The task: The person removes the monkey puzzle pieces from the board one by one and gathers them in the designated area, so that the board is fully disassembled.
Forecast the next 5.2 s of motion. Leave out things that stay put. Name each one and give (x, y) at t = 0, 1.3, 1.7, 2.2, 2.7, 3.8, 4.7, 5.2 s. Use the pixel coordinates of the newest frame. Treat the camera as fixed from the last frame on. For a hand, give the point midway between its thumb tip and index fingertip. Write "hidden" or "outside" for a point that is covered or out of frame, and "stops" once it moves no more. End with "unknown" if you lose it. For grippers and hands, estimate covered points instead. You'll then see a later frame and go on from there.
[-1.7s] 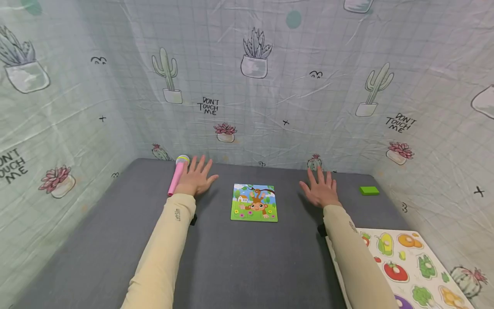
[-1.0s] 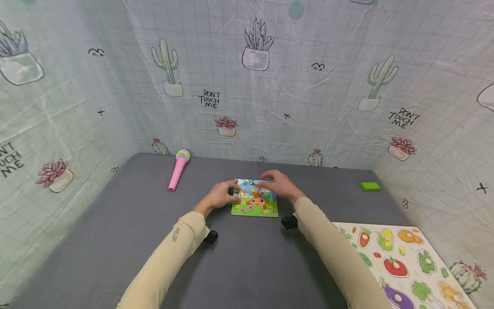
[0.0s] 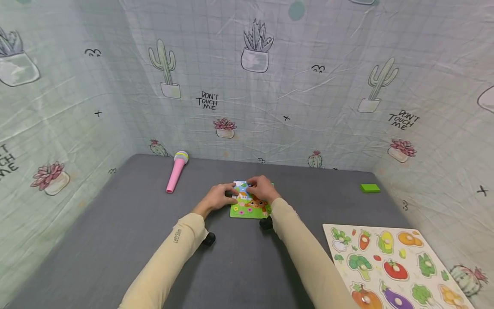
sky and leaves corner jigsaw piece: (242, 186) (266, 181) (283, 178) (283, 179) (283, 179) hidden (284, 178) (284, 178)
right hand: (244, 186) (267, 181) (285, 177) (286, 177) (285, 181) (262, 182) (246, 189) (246, 189)

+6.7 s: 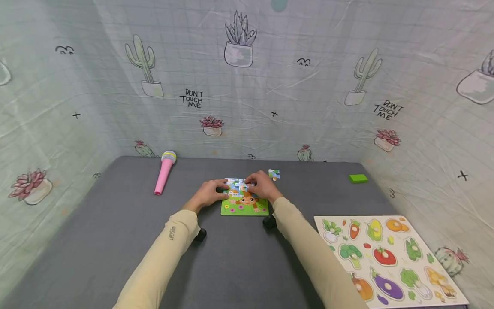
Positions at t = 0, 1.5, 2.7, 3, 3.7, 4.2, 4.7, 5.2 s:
branch and monkey tail jigsaw piece: (242, 185) (271, 175) (287, 175) (287, 174) (286, 174) (290, 175) stops
right hand: (245, 187) (273, 175) (292, 177) (292, 177) (284, 173) (257, 182) (253, 186) (251, 191)

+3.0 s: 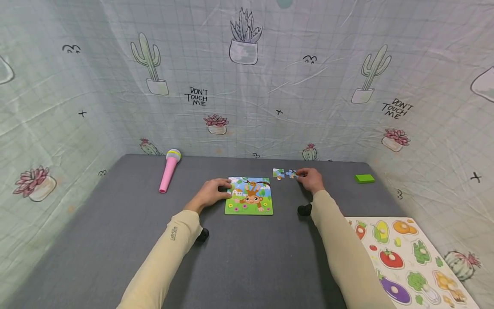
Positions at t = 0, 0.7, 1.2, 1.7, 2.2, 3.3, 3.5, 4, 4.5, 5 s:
branch tip corner jigsaw piece: (262, 184) (262, 184) (262, 184) (262, 184) (260, 185) (260, 185) (260, 185) (262, 183) (265, 182) (298, 179)
right hand: (297, 176) (289, 172) (261, 181) (257, 185) (255, 190) (254, 190) (254, 189) (259, 185) (263, 182) (299, 177)

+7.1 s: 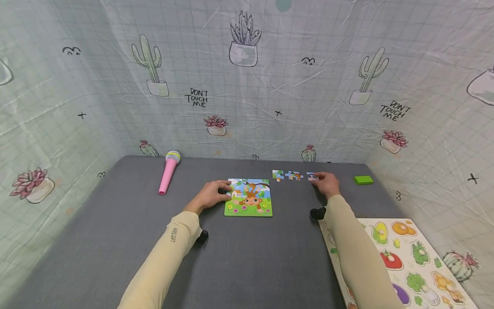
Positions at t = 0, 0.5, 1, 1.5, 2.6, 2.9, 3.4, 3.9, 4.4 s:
white house jigsaw piece: (237, 195) (237, 195) (237, 195) (237, 195) (240, 191) (250, 185) (280, 181) stops
right hand: (312, 178) (267, 176) (238, 192) (237, 194) (240, 190) (245, 186) (279, 180) (280, 183) (280, 186)

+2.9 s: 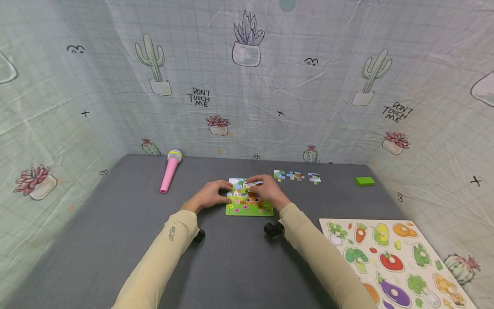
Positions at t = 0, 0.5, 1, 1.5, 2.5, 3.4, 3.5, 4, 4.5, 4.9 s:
white house jigsaw piece: (252, 185) (281, 181) stops
monkey face jigsaw piece: (250, 197) (250, 197) (250, 197) (250, 197) (250, 197) (250, 195) (250, 194) (249, 195) (249, 194) (261, 190)
right hand: (247, 186) (281, 180) (282, 183) (282, 186) (252, 188) (245, 196) (245, 196) (247, 196) (245, 194) (259, 187)

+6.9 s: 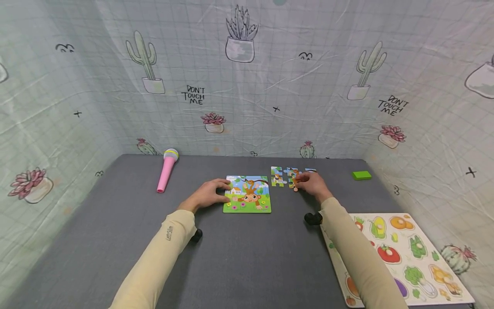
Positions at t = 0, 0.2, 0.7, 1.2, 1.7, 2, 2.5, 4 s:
right hand: (294, 182) (294, 183) (294, 182) (268, 182) (257, 191) (256, 194) (255, 194) (257, 190)

